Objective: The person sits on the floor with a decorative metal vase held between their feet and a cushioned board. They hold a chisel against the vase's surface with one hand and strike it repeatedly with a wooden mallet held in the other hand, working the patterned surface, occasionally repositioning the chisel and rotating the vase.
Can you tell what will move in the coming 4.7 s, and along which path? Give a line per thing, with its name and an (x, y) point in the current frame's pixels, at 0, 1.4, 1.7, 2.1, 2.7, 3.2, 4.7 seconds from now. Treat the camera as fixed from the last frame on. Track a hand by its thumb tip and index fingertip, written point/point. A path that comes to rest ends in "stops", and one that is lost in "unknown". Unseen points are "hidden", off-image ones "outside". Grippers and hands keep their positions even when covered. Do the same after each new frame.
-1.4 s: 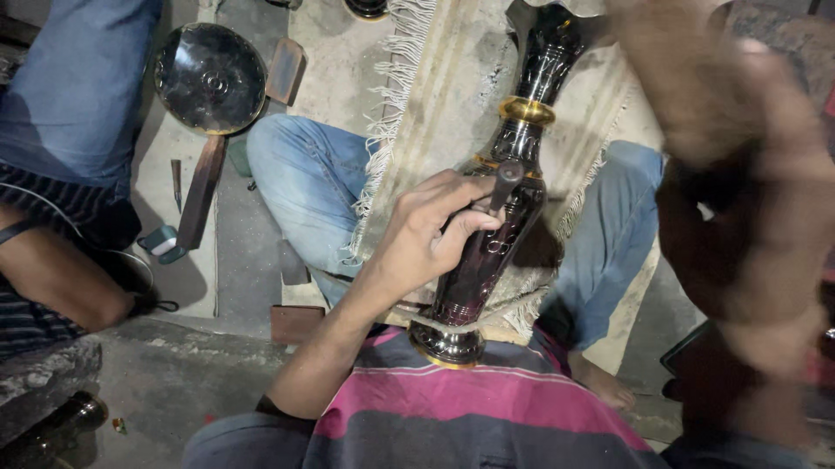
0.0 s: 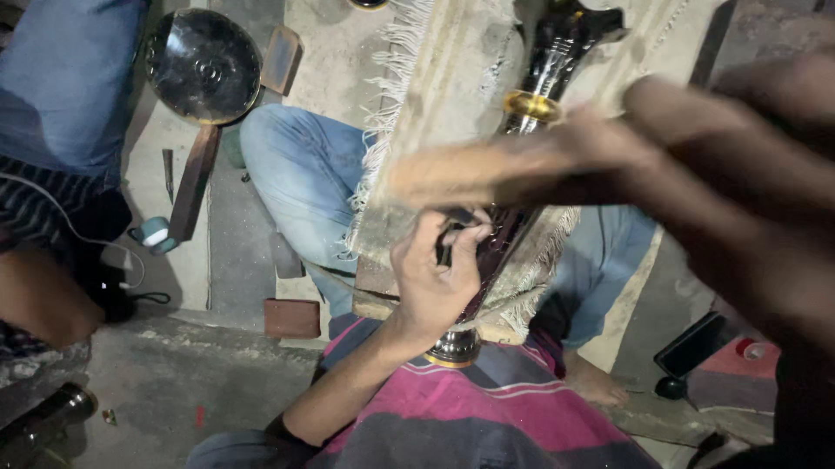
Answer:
dark metal chisel: (462, 218) (545, 284) (481, 190) (489, 190) (459, 203) (447, 236) (482, 219)
wooden stick mallet: (548, 172) (651, 318) (711, 188) (592, 135) (507, 116) (430, 190) (573, 162)
left hand: (475, 223)/(469, 219) (502, 264)/(545, 262) (483, 223)/(485, 192) (478, 221)/(482, 188) (468, 226)/(469, 219) (462, 231)/(454, 221) (482, 235)/(480, 228)
right hand: (642, 136)/(605, 81) (686, 254)/(709, 252) (668, 232)/(712, 198) (647, 185)/(682, 81) (624, 158)/(538, 116) (518, 210)/(484, 149) (666, 162)/(633, 97)

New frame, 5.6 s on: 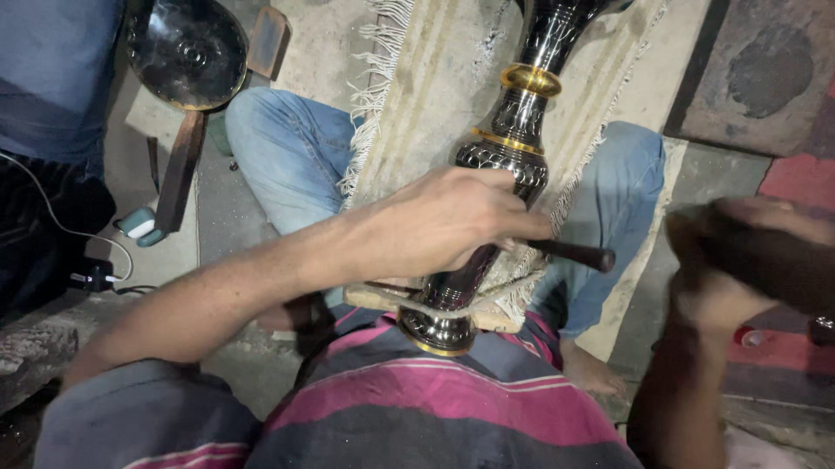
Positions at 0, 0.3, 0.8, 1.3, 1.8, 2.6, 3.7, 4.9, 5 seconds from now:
dark metal chisel: (564, 250) (552, 274) (466, 40) (446, 27) (545, 203) (559, 253) (439, 192) (533, 210) (547, 225)
wooden stick mallet: (770, 254) (662, 294) (630, 187) (580, 114) (694, 244) (739, 310) (497, 131) (770, 161) (683, 189)
left hand: (496, 235)/(550, 227) (501, 258)/(546, 252) (498, 98)/(501, 73) (480, 59)/(478, 32) (506, 225)/(541, 186) (513, 241)/(570, 236) (464, 211)/(449, 196) (488, 232)/(517, 201) (497, 237)/(527, 210)
right hand: (670, 215)/(755, 213) (664, 265)/(697, 259) (550, 220)/(586, 177) (505, 190)/(552, 140) (563, 229)/(598, 201) (666, 257)/(730, 239) (610, 190)/(591, 83) (670, 206)/(702, 176) (670, 218)/(703, 202)

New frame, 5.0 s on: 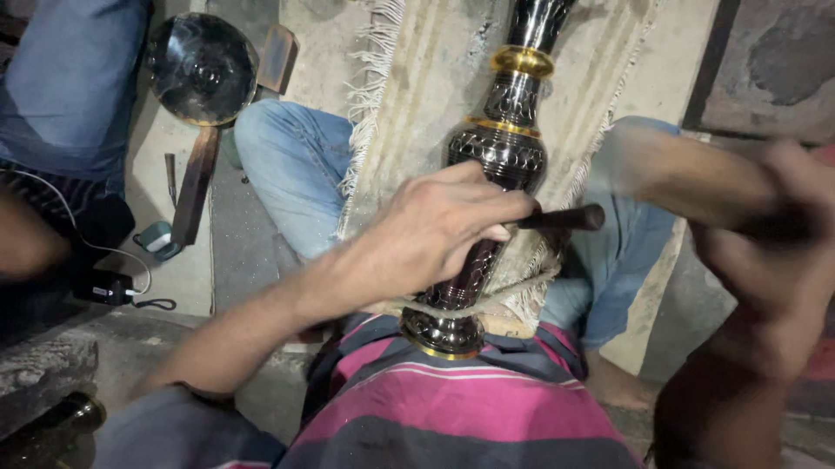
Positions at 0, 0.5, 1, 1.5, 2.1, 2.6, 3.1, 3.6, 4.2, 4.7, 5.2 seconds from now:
dark metal chisel: (555, 219) (553, 270) (576, 249) (569, 260) (560, 226) (551, 218) (460, 206) (446, 201) (490, 189) (553, 230) (420, 24)
wooden stick mallet: (705, 182) (752, 310) (702, 270) (721, 308) (755, 259) (764, 214) (609, 138) (506, 96) (755, 95) (659, 221) (603, 156)
left hand: (502, 234)/(532, 204) (480, 245)/(540, 247) (497, 224)/(572, 222) (504, 227)/(573, 228) (501, 233)/(540, 215) (494, 236)/(529, 209) (475, 223)/(468, 210) (464, 217)/(453, 197) (481, 218)/(482, 183) (476, 233)/(539, 209) (471, 76)/(457, 48)
right hand: (692, 214)/(728, 194) (663, 248)/(701, 255) (634, 249)/(667, 244) (630, 257)/(684, 252) (676, 231)/(725, 229) (680, 217)/(717, 194) (646, 192)/(660, 149) (649, 174)/(623, 63) (682, 191)/(679, 92) (653, 217)/(679, 195) (541, 220)/(564, 181)

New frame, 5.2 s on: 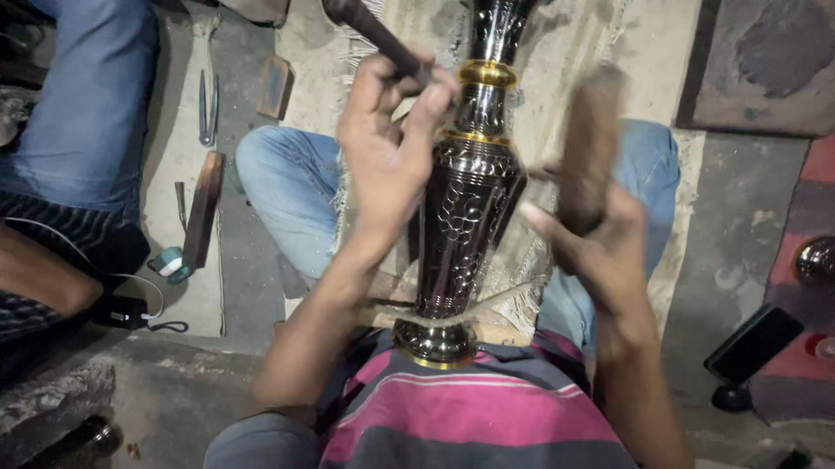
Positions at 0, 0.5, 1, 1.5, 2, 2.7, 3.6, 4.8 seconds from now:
black metal vase with gold bands: (475, 172) (462, 171) (462, 149) stops
dark metal chisel: (391, 46) (385, 52) (542, 215) (556, 242) (515, 215) (466, 200) (421, 220) (527, 191)
wooden stick mallet: (590, 156) (528, 126) (716, 212) (775, 271) (789, 214) (554, 139) (393, 172) (686, 188)
left hand: (444, 90)/(429, 64) (429, 74)/(417, 54) (488, 230)/(531, 191) (475, 221)/(557, 216) (480, 229)/(509, 195) (457, 217)/(461, 196) (449, 224)/(432, 210) (496, 226)/(515, 186)
right hand: (534, 224)/(554, 184) (500, 204)/(542, 160) (604, 234)/(642, 198) (697, 237)/(791, 193) (719, 227)/(757, 184) (658, 172)/(628, 67) (567, 151)/(512, 79) (640, 215)/(680, 195)

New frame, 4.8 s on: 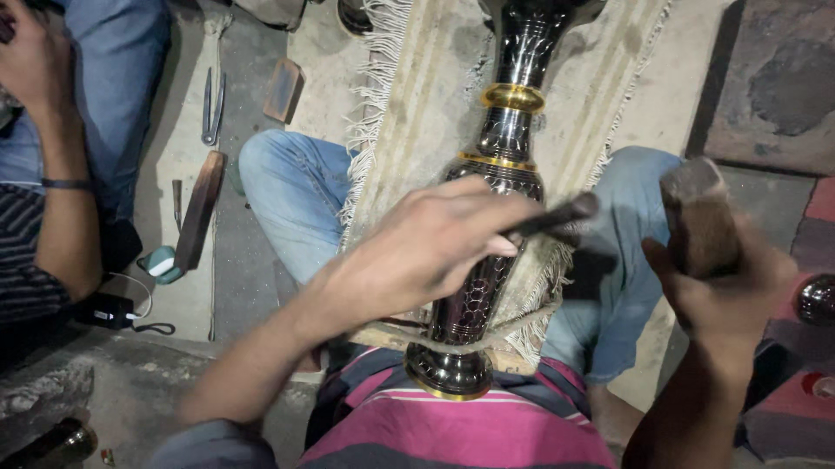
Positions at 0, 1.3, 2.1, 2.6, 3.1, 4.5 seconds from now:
dark metal chisel: (548, 219) hidden (444, 221) (464, 229) (508, 171) hidden
wooden stick mallet: (701, 221) (617, 174) (437, 157) (484, 167) (717, 171) (618, 152)
left hand: (512, 253)/(536, 213) (476, 238)/(493, 211) (474, 237)/(448, 223) (477, 235)/(471, 220) (498, 223)/(507, 172) (492, 220)/(503, 189)
right hand: (652, 245)/(694, 228) (666, 223)/(703, 159) (603, 209)/(581, 96) (600, 189)/(594, 98) (670, 228)/(698, 162) (699, 212)/(709, 134)

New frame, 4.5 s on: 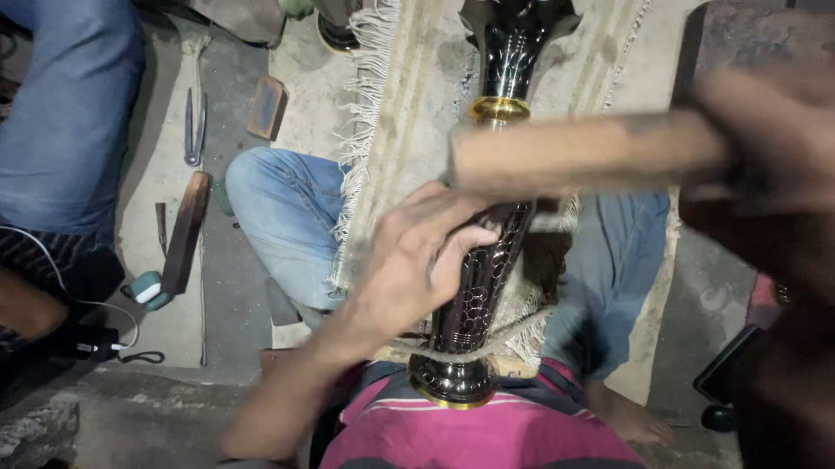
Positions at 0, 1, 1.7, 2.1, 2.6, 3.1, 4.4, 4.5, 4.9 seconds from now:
dark metal chisel: hidden (450, 239) (538, 204) (555, 226) (554, 214) (552, 240) (406, 209) (375, 180) (402, 76)
wooden stick mallet: (600, 154) (439, 185) (727, 169) (792, 192) (795, 206) (724, 218) (426, 128) (503, 108) (516, 147)
left hand: (484, 227)/(494, 197) (469, 240)/(460, 233) (496, 235)/(521, 189) (505, 245)/(538, 209) (501, 235)/(535, 198) (487, 230)/(545, 208) (445, 221)/(430, 209) (425, 195)/(409, 185) (443, 86)/(430, 71)
right hand: (680, 208)/(684, 133) (548, 173)/(539, 106) (610, 206)/(642, 185) (697, 221)/(747, 204) (745, 228)/(796, 197) (725, 187)/(766, 173) (556, 121)/(526, 27) (551, 155)/(552, 58) (505, 224)/(545, 180)

